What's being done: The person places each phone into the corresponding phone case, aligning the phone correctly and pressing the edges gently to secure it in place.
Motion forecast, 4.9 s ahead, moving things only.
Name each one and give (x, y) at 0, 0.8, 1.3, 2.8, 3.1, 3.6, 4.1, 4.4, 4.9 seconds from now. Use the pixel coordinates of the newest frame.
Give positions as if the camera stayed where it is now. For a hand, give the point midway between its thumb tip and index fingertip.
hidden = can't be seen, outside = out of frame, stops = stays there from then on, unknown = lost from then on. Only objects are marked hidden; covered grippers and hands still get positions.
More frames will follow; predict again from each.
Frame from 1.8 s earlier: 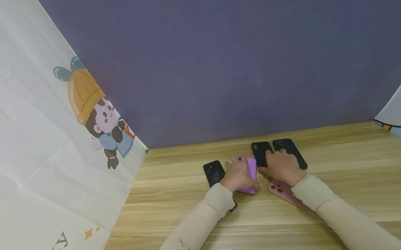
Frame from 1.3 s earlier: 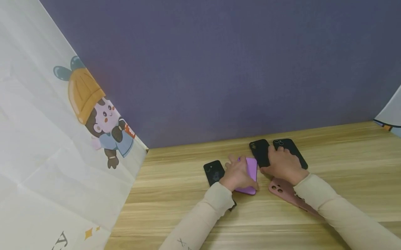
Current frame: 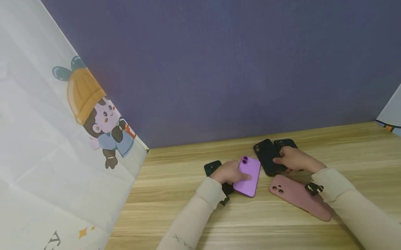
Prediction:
purple phone: (247, 176) (245, 177) (247, 167) (245, 160) (244, 165) (244, 164) (245, 160) (244, 161) (244, 167)
black phone case: (270, 157) (270, 163) (272, 155) (273, 150) (274, 156) (273, 156) (272, 149) (271, 148) (269, 154)
left hand: (249, 179) (247, 178) (247, 168) (245, 159) (243, 163) (242, 162) (243, 159) (243, 160) (242, 165)
right hand: (280, 161) (283, 166) (285, 160) (284, 154) (286, 159) (286, 156) (286, 149) (284, 149) (282, 154)

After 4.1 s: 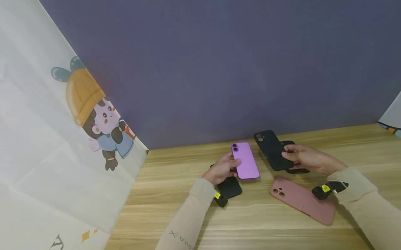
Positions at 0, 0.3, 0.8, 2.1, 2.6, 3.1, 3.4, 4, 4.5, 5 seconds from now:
purple phone: (246, 161) (245, 162) (245, 168) (246, 165) (245, 165) (245, 165) (245, 164) (251, 167) stops
black phone case: (273, 150) (272, 149) (270, 155) (267, 154) (266, 154) (265, 155) (264, 155) stops
left hand: (244, 160) (244, 161) (243, 167) (244, 164) (243, 163) (243, 163) (244, 162) (249, 165) stops
right hand: (287, 150) (285, 150) (283, 155) (279, 155) (279, 155) (277, 157) (277, 159) stops

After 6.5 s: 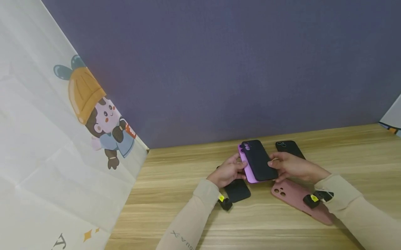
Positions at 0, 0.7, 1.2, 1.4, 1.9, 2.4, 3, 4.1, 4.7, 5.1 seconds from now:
purple phone: (251, 165) (249, 166) (248, 166) (247, 166) (246, 166) (246, 167) (256, 167) (256, 166) (256, 162) (258, 155)
left hand: (252, 160) (252, 160) (251, 161) (251, 161) (251, 160) (251, 160) (256, 164) (256, 165) (257, 164) (259, 168)
right hand: (270, 165) (270, 166) (268, 168) (268, 168) (266, 167) (266, 168) (267, 172) (264, 169) (265, 167) (266, 162)

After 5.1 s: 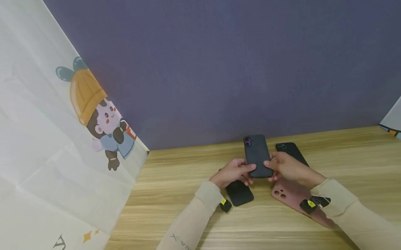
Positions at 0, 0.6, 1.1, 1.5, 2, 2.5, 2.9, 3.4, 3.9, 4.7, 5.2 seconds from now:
purple phone: (258, 156) (258, 155) (258, 156) (264, 163) (266, 166) (265, 165) (262, 161) (261, 159) stops
black phone case: (258, 156) (258, 155) (258, 156) (264, 163) (266, 166) (265, 165) (262, 161) (261, 159) stops
left hand: (259, 169) (258, 169) (258, 169) (260, 175) (261, 178) (261, 176) (259, 173) (259, 171) (259, 173) stops
right hand: (266, 164) (266, 163) (265, 162) (274, 151) (276, 145) (277, 147) (268, 156) stops

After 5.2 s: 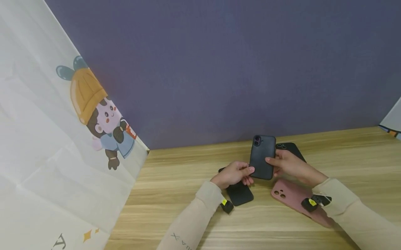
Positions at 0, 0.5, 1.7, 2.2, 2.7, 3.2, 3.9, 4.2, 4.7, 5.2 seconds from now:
purple phone: (262, 157) (262, 157) (263, 157) (261, 161) (260, 165) (259, 166) stops
black phone case: (262, 157) (262, 157) (263, 157) (261, 161) (260, 165) (259, 166) stops
left hand: (257, 175) (256, 174) (259, 175) (257, 170) (256, 165) (255, 166) (255, 167) (255, 167) (255, 164) (252, 159)
right hand: (268, 159) (268, 158) (268, 159) (266, 162) (264, 164) stops

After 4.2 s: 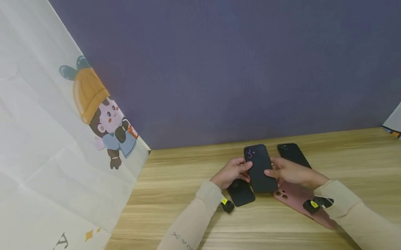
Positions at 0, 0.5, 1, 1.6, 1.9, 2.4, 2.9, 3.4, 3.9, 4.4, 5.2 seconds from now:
purple phone: (261, 169) (261, 168) (261, 169) (260, 171) (260, 172) (261, 171) (261, 172) (260, 172) (260, 172) (260, 172) (263, 159)
black phone case: (261, 169) (261, 168) (261, 169) (260, 171) (260, 172) (261, 171) (261, 172) (260, 172) (260, 172) (260, 172) (263, 159)
left hand: (256, 167) (257, 165) (254, 159) (254, 161) (253, 161) (253, 159) (252, 157) (251, 157) (249, 158) (250, 157) (255, 165)
right hand: (264, 167) (265, 165) (265, 166) (264, 167) (263, 168) (265, 167) (264, 167) (263, 167) (263, 168) (263, 168) (268, 157)

